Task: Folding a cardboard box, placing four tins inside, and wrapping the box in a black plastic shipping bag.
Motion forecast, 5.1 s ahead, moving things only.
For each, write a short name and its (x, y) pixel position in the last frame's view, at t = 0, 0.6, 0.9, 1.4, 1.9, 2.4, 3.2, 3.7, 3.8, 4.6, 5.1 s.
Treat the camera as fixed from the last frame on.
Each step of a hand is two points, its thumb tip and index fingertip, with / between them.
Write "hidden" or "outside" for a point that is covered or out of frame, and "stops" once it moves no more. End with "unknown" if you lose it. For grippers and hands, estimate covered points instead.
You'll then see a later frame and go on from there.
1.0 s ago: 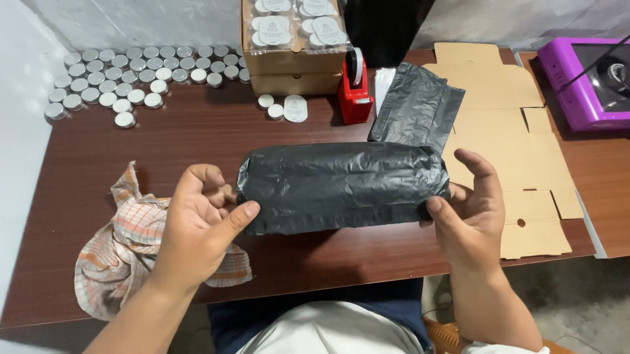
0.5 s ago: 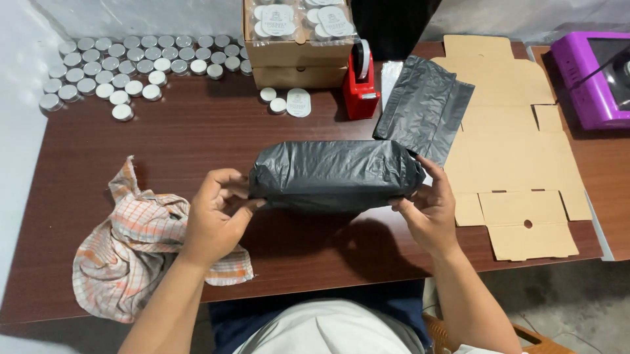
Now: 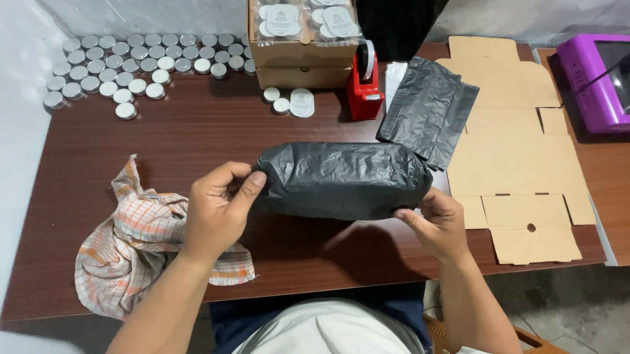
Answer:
left hand: (261, 172)/(263, 183) (260, 154)/(261, 163) (248, 155)/(255, 167) (281, 202)/(270, 199) (323, 232)/(316, 220) (318, 215)/(318, 205) (322, 213)/(321, 206) (322, 212)/(321, 203) (321, 212)/(321, 203) (323, 211)/(323, 205) (320, 211)/(317, 202)
right hand: (396, 210)/(404, 201) (393, 208)/(399, 203) (395, 208)/(402, 201) (391, 207)/(402, 196) (389, 210)/(402, 199) (392, 224)/(401, 198) (373, 83)/(372, 89) (372, 110)/(374, 115) (372, 107)/(372, 115) (440, 213)/(423, 220) (338, 214)/(332, 225)

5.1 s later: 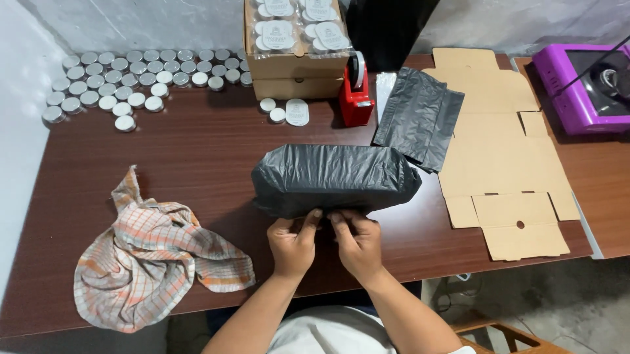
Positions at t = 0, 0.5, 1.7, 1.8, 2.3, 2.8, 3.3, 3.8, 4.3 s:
box wrapped in black plastic bag: (335, 180) (335, 180) (326, 174) (326, 172) (343, 210) (333, 209) (329, 209) (338, 210) (328, 186)
left hand: (316, 212)/(313, 203) (318, 210)/(315, 203) (269, 217)/(271, 227) (268, 219)/(267, 225) (295, 227)/(280, 205) (319, 218)/(320, 183) (322, 211)/(302, 171) (310, 264)/(277, 208) (278, 241)/(273, 227)
right hand: (334, 213)/(329, 224) (334, 208)/(331, 226) (344, 209)/(352, 193) (350, 208)/(358, 193) (356, 247)/(348, 233) (340, 224)/(337, 188) (335, 209)/(349, 170) (369, 253)/(393, 198) (381, 229)/(391, 234)

